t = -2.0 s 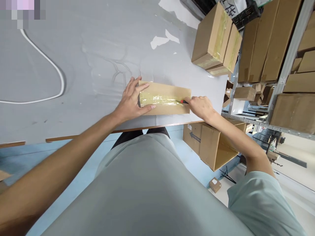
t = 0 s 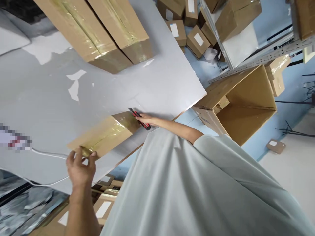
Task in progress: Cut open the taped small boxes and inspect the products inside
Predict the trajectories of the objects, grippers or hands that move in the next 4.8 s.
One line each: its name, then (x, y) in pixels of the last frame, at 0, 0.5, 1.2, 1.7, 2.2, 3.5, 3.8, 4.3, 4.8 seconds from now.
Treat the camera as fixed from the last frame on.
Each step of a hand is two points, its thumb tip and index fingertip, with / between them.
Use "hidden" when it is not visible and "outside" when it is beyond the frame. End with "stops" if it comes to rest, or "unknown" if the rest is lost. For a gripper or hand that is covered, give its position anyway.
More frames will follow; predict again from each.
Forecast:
small taped cardboard box: (106, 135) (103, 135) (104, 133) (99, 135) (94, 138) (91, 140) (94, 139) stops
red and black utility knife: (143, 115) (137, 120) (115, 125) (98, 148) (95, 148) hidden (101, 156) (109, 154) (123, 142)
left hand: (99, 154)/(84, 142) (97, 152)/(77, 141) (77, 141)/(84, 135) (75, 139)/(78, 138) (69, 140)/(77, 136) (65, 143)/(79, 138) (73, 143)/(83, 140) (76, 142)/(80, 140) (71, 141)/(73, 136)

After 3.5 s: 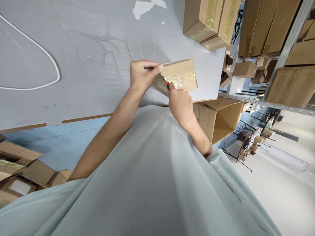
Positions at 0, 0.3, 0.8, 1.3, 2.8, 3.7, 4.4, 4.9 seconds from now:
small taped cardboard box: (177, 77) (177, 79) (178, 78) (183, 80) (174, 74) (178, 77) (177, 76) (159, 81)
red and black utility knife: hidden (171, 94) (172, 97) (199, 94) (192, 72) (195, 82) (199, 93) (197, 85)
left hand: (164, 65)/(162, 68) (163, 68)/(163, 71) (162, 69)/(163, 70) (175, 68)/(173, 65) (187, 72)/(184, 67) (194, 72)/(189, 71) (190, 74)/(185, 71) (145, 82)/(127, 71)

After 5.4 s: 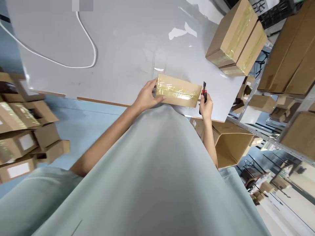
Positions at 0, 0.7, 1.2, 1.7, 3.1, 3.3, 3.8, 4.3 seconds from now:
red and black utility knife: (204, 96) (173, 95) (172, 93) (194, 97) (202, 98) (202, 98) (196, 99) (166, 94)
left hand: (168, 97)/(161, 76) (168, 100)/(166, 77) (168, 98)/(166, 76) (168, 97)/(162, 75) (161, 97)/(154, 79) (165, 95)/(161, 81) (165, 74)/(165, 75) (161, 73)/(165, 75)
right hand: (203, 94)/(200, 92) (169, 95)/(173, 95) (168, 93)/(172, 93) (194, 97)/(193, 97) (197, 96)/(196, 92) (200, 95)/(200, 90) (191, 96)/(194, 91) (161, 96)/(167, 86)

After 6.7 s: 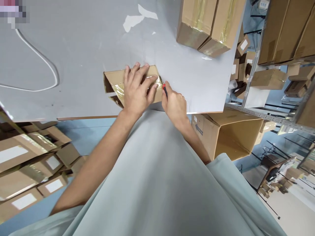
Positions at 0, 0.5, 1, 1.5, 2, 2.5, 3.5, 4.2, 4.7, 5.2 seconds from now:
small taped cardboard box: (132, 87) (124, 85) (115, 84) (110, 82) (118, 85) (125, 82) (139, 89) (118, 96) (124, 89) (105, 80)
red and black utility knife: (164, 88) (162, 89) (162, 89) (159, 87) (164, 95) (169, 100) (185, 97) stops
left hand: (163, 88)/(161, 76) (156, 82)/(160, 78) (151, 83)/(163, 78) (153, 83)/(159, 77) (156, 86)/(158, 82) (156, 87)/(161, 84) (112, 92)/(105, 85) unknown
right hand: (163, 93)/(164, 83) (157, 92)/(164, 82) (155, 93)/(166, 82) (151, 87)/(164, 83) (155, 94)/(164, 94) (166, 102)/(171, 94) (167, 82)/(165, 79) (144, 91)/(143, 90) (153, 93)/(155, 90) (136, 70)/(150, 61)

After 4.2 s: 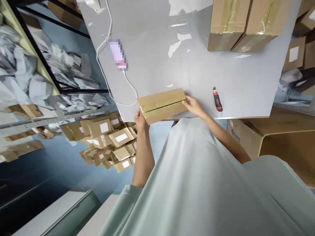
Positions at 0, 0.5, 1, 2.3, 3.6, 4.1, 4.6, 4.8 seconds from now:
small taped cardboard box: (162, 106) (167, 100) (155, 96) (165, 103) (159, 103) stops
green product box: hidden hidden (173, 100) (173, 100) (160, 92) (152, 102) (150, 106) (146, 103)
right hand: (180, 99)/(179, 98) (186, 101)/(187, 97) (173, 85)/(183, 74) (185, 113)/(189, 100) (175, 109)/(180, 89) (164, 125)/(177, 105) (164, 118)/(159, 119) (157, 120)/(157, 116)

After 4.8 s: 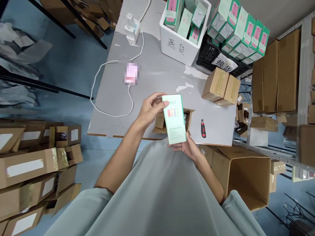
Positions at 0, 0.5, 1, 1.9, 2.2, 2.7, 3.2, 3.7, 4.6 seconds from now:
green product box: (175, 119) (175, 111) (176, 113) (170, 112) (175, 113) (174, 121) (173, 116) (178, 117) (176, 116)
left hand: (169, 102)/(167, 97) (171, 98)/(167, 92) (162, 90)/(165, 90) (169, 96)/(165, 93) (166, 95)/(163, 87) (168, 102)/(171, 101) (173, 103)/(168, 97) (162, 95)/(167, 94) (175, 104)/(169, 100)
right hand: (185, 131)/(174, 130) (173, 131)/(184, 116) (179, 135)/(179, 121) (170, 134)/(182, 117) (173, 132)/(182, 117) (183, 139)/(176, 133) (173, 135)/(184, 118) (179, 135)/(181, 120) (174, 135)/(184, 119)

